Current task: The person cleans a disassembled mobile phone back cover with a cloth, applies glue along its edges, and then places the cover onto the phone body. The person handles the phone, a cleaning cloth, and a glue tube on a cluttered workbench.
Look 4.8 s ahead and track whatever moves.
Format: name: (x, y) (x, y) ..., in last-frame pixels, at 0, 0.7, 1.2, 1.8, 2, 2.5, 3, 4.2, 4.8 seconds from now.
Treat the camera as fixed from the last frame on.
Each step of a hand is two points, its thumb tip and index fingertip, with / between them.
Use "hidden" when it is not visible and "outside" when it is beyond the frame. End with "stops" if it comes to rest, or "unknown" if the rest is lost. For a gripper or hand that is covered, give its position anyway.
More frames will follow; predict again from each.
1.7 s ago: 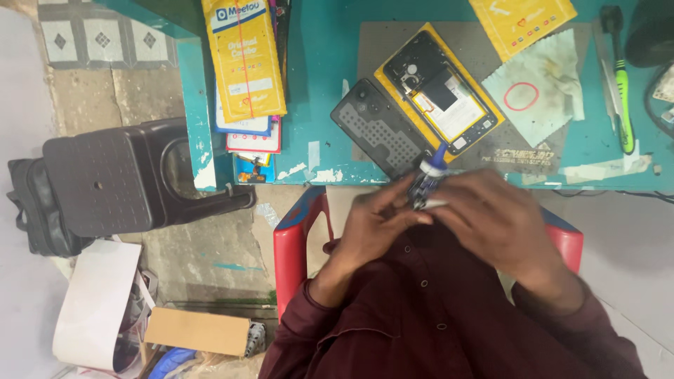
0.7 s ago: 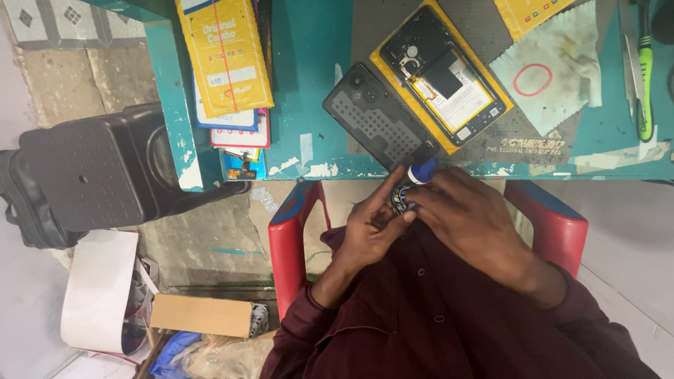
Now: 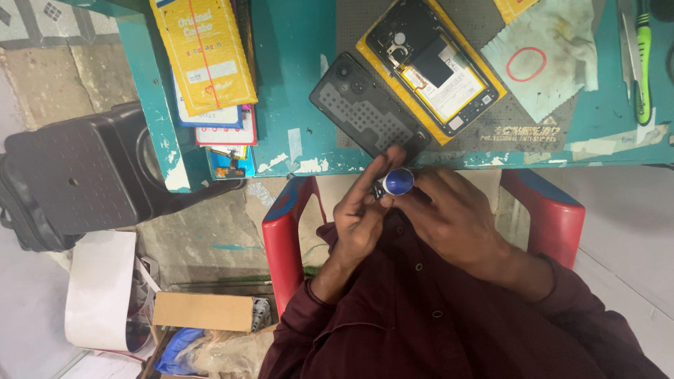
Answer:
black glue tube with blue nozzle: (392, 186) (398, 187) (415, 173) (419, 210) (413, 221) (416, 222) (412, 214) (442, 145) (440, 161)
small blue glue cap: (400, 180) (395, 171) (384, 162) (404, 236) (412, 246) (419, 249) (405, 233) (416, 144) (417, 167)
open phone body with exposed battery: (433, 66) (433, 66) (433, 66) (433, 66) (433, 66) (433, 66) (433, 66) (442, 49) (447, 50)
yellow padded phone sleeve: (432, 69) (432, 69) (432, 69) (432, 69) (432, 69) (432, 69) (432, 69) (441, 52) (444, 56)
left hand: (389, 196)/(382, 156) (383, 189)/(392, 179) (410, 190)/(418, 195) (386, 211)/(380, 192) (400, 217)/(400, 180) (398, 218)/(400, 201) (400, 220)/(401, 200) (387, 162)/(357, 111) (417, 186)/(411, 156)
right hand: (407, 204)/(394, 192) (406, 199)/(428, 170) (428, 184)/(425, 153) (430, 199)/(422, 164) (409, 209)/(403, 185) (422, 209)/(416, 194) (418, 218)/(411, 190) (451, 155)/(454, 132) (449, 167)/(453, 137)

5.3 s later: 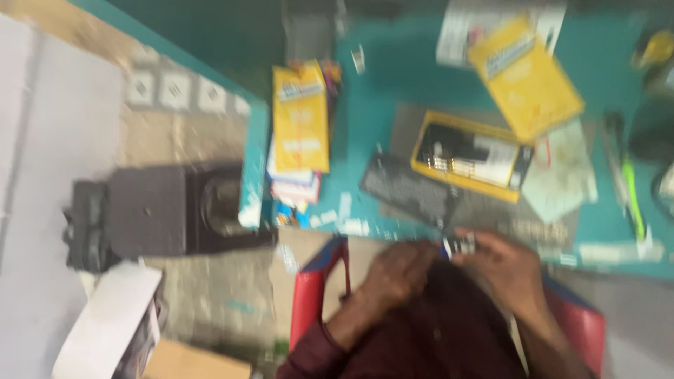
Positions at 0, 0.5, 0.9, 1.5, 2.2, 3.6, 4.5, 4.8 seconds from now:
black glue tube with blue nozzle: (459, 247) (449, 255) (457, 262) (565, 250) (421, 192) (414, 199) (426, 205) (427, 204)
black phone back cover: (409, 189) (409, 189) (409, 189) (409, 189) (431, 194) stops
left hand: (423, 261)/(435, 244) (431, 251)/(428, 265) (429, 270)/(440, 255) (407, 248)/(402, 243) (470, 271)/(458, 256) (459, 261)/(447, 247) (443, 257)/(431, 249) (407, 213)/(392, 213)
right hand: (460, 257)/(460, 233) (451, 262)/(446, 246) (464, 271)/(458, 251) (560, 251)/(568, 241) (443, 192)/(420, 185) (428, 195)/(411, 193) (440, 205)/(425, 200) (442, 200)/(426, 200)

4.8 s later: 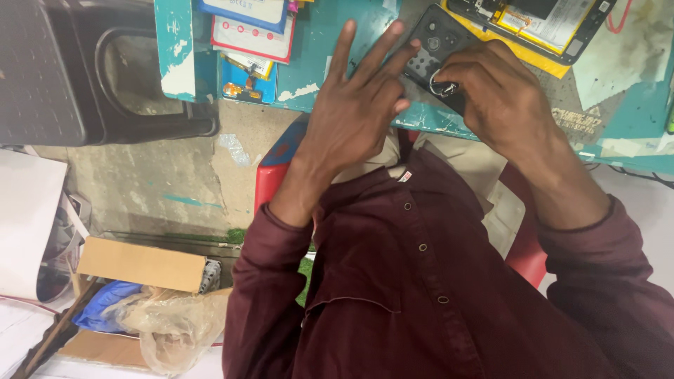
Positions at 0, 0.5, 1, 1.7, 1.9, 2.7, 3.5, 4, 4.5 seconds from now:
black glue tube with blue nozzle: (444, 84) (455, 91) (479, 103) (506, 119) (515, 124) (536, 119) (559, 94) (566, 77) (550, 70)
black phone back cover: (455, 62) (458, 66) (466, 70) (472, 72) (476, 73) (477, 76) (477, 74) (475, 73) (471, 72)
left hand: (412, 99)/(388, 101) (411, 90)/(391, 95) (413, 86)/(391, 93) (410, 85)/(390, 90) (410, 84)/(387, 92) (411, 86)/(383, 94) (408, 86)/(385, 96) stops
right hand: (464, 79)/(447, 77) (480, 92)/(457, 82) (504, 105)/(484, 94) (529, 114)/(513, 109) (537, 118)/(523, 116) (557, 116)/(545, 112) (588, 97)/(567, 90) (600, 87)/(574, 73) (583, 75)/(562, 69)

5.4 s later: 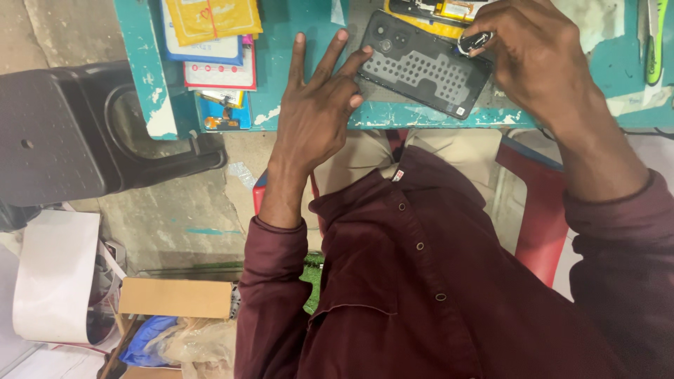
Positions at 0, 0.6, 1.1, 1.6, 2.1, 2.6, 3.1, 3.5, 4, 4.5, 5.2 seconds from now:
black glue tube with blue nozzle: (475, 42) (436, 24) (419, 19) (395, 12) (374, 3) (363, 13) (361, 20) (360, 36) (353, 57) (374, 32) (357, 59)
black phone back cover: (424, 65) (414, 67) (408, 65) (406, 67) (404, 68) (402, 71) (404, 68) (402, 67) (405, 72) (407, 64) (400, 62)
left hand: (362, 90)/(350, 103) (357, 91)/(345, 105) (356, 93)/(344, 106) (353, 94)/(342, 105) (355, 97)/(342, 108) (357, 98)/(344, 105) (386, 113)/(372, 110) (395, 114)/(382, 114) (399, 116)/(390, 115) (404, 112)/(392, 114) (405, 112)/(391, 106)
right hand: (491, 35)/(480, 36) (468, 16)/(439, 17) (447, 6)/(422, 6) (424, 2)/(397, 2) outside (386, 3)/(363, 6) (387, 5)/(362, 12) (383, 27)/(360, 25) (372, 50)/(351, 47) (399, 12)/(367, 21) (378, 49)/(360, 51)

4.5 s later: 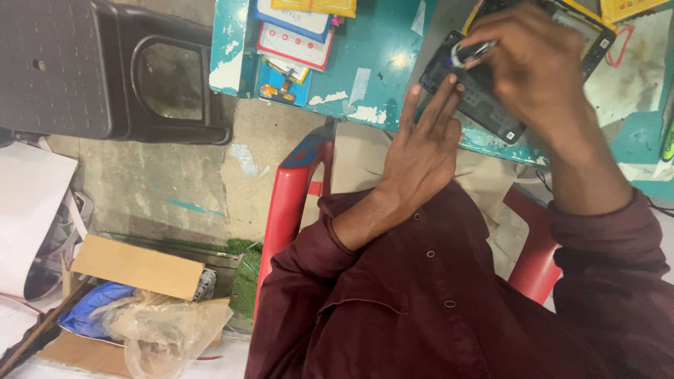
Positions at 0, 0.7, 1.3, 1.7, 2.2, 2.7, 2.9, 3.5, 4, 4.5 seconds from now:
black glue tube with blue nozzle: (472, 53) (437, 73) (444, 64) (457, 47) (491, 14) (560, 126) (505, 152) (499, 169) (502, 175) (489, 184)
small blue glue cap: hidden hidden hidden hidden hidden (430, 143) (430, 176) (429, 176) (425, 180) (421, 185)
left hand: (458, 132)/(443, 132) (459, 133)/(444, 124) (460, 135)/(444, 131) (461, 135)/(445, 129) (462, 135)/(445, 129) (440, 158)/(438, 129) (445, 180)/(442, 158) (449, 184)/(446, 156) (448, 184)/(450, 158) (442, 180)/(444, 169)
right hand: (498, 42)/(473, 41) (457, 70)/(447, 66) (461, 64)/(448, 56) (479, 41)/(463, 35) (525, 16)/(499, 14) (549, 133)/(569, 110) (498, 162)/(508, 139) (490, 180)/(501, 158) (487, 181)/(509, 161) (474, 187)/(494, 170)

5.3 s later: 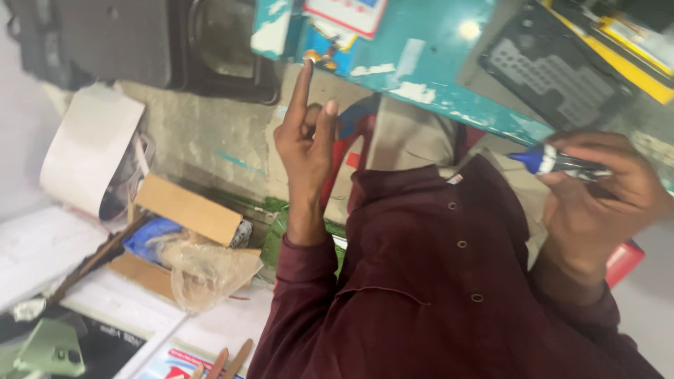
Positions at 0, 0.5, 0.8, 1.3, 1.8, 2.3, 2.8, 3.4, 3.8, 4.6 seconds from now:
black glue tube with blue nozzle: (563, 163) (559, 150) (560, 151) (550, 147) (555, 146) (559, 148) (560, 151) (559, 150) (561, 152) (514, 144)
small blue glue cap: (348, 133) (300, 114) (287, 106) (266, 92) (246, 80) (254, 73) (238, 68) (247, 72) (237, 72) (426, 162)
left hand: (336, 105)/(311, 69) (290, 113)/(280, 61) (309, 96)/(246, 54) (330, 109)/(284, 58) (264, 67)/(233, 47) (279, 60)/(255, 52) (265, 65)/(243, 49) (287, 71)/(235, 49) (254, 59)/(224, 36) (444, 168)/(439, 147)
right hand: (538, 164)/(569, 157) (539, 151)/(561, 146) (537, 158)/(562, 149) (526, 156)/(552, 149) (531, 157)/(561, 149) (537, 157)/(563, 146) (535, 159)/(563, 150) (537, 157)/(563, 146) (538, 158)/(562, 147) (506, 154)/(516, 133)

